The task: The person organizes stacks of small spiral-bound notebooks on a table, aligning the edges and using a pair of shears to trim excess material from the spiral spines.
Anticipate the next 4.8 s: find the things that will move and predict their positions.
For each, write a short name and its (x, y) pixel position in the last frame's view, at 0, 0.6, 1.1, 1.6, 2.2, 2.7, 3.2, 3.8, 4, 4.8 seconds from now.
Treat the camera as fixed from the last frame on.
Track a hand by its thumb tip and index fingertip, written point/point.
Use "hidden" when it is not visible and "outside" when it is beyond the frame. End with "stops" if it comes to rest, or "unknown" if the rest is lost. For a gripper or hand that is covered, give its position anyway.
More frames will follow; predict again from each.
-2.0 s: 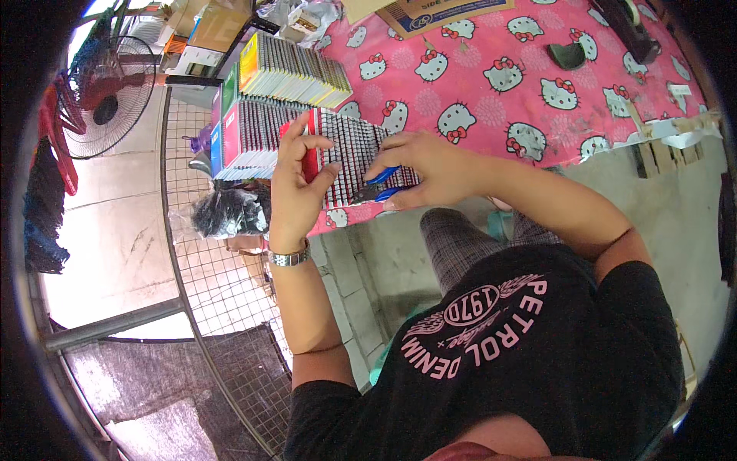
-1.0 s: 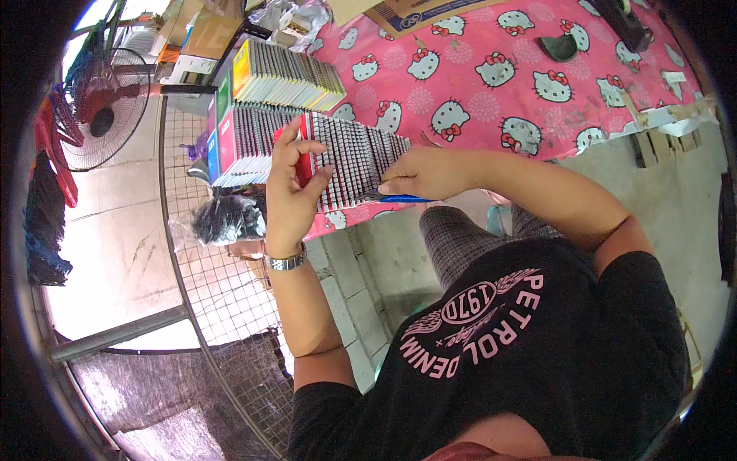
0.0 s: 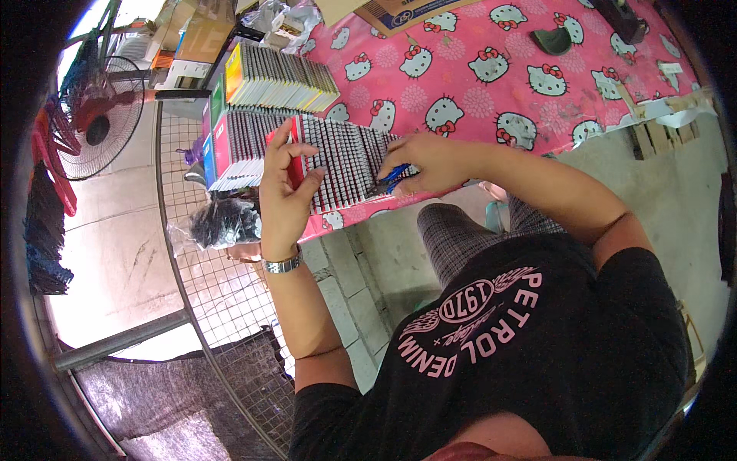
blue-handled shears: (393, 180) (397, 178) (400, 178) (399, 181) (407, 177) (414, 176) (415, 175) (414, 187) (412, 179) (417, 180)
right hand: (394, 192)/(388, 178) (398, 192)/(394, 183) (403, 189)/(397, 175) (405, 190)/(397, 177) (407, 193)/(402, 183) (410, 184)/(407, 175) (415, 190)/(408, 181) (418, 199)/(410, 187) (423, 195)/(408, 176) (424, 194)/(412, 178)

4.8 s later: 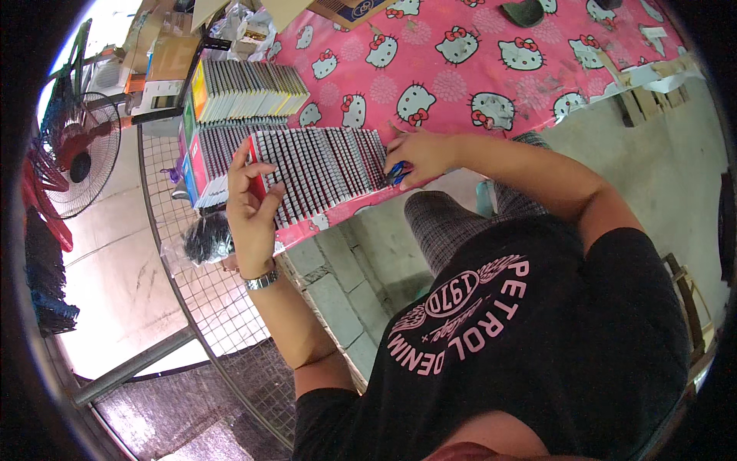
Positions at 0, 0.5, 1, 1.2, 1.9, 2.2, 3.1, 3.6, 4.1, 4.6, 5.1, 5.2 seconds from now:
blue-handled shears: (396, 173) (398, 174) (404, 168) (401, 171) (401, 168) (401, 172) (405, 171) (410, 165) (403, 169) (395, 170) (401, 165) (403, 164)
right hand: (404, 187)/(391, 171) (400, 184)/(394, 175) (412, 181)/(397, 169) (407, 182)/(398, 170) (411, 182)/(397, 168) (408, 185)/(395, 172) (410, 184)/(399, 169) (397, 172)/(414, 166) (414, 184)/(397, 170) (408, 180)/(405, 171) stops

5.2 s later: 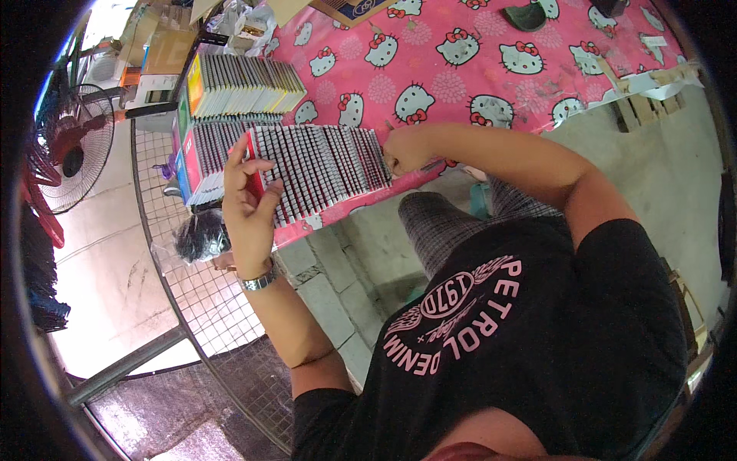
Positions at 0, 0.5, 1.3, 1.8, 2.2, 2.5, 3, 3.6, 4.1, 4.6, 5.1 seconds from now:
blue-handled shears: (398, 165) (405, 160) (399, 172) (396, 179) (396, 171) (400, 178) (402, 178) (400, 177) (398, 176) (400, 167) (419, 109)
stack of red spiral notebooks: (311, 169) (311, 170) (312, 170) (312, 169) (312, 171) (312, 167) (311, 171) (311, 172) (313, 169) (300, 173) (296, 172)
left hand: (276, 186)/(267, 163) (275, 187)/(268, 165) (278, 186)/(268, 165) (278, 187)/(269, 164) (275, 189)/(267, 166) (276, 185)/(269, 162) (276, 187)/(268, 166) (277, 187)/(268, 166) (276, 185)/(269, 164) (231, 258)/(228, 238) (316, 207)/(337, 183)
right hand: (400, 180)/(400, 172) (391, 177)/(402, 168) (412, 186)/(405, 179) (410, 186)/(398, 176) (407, 184)/(400, 174) (415, 187)/(397, 176) (414, 189)/(400, 174) (399, 183)/(399, 175) (412, 182)/(401, 173) (414, 173)/(405, 158) (346, 165)/(360, 145)

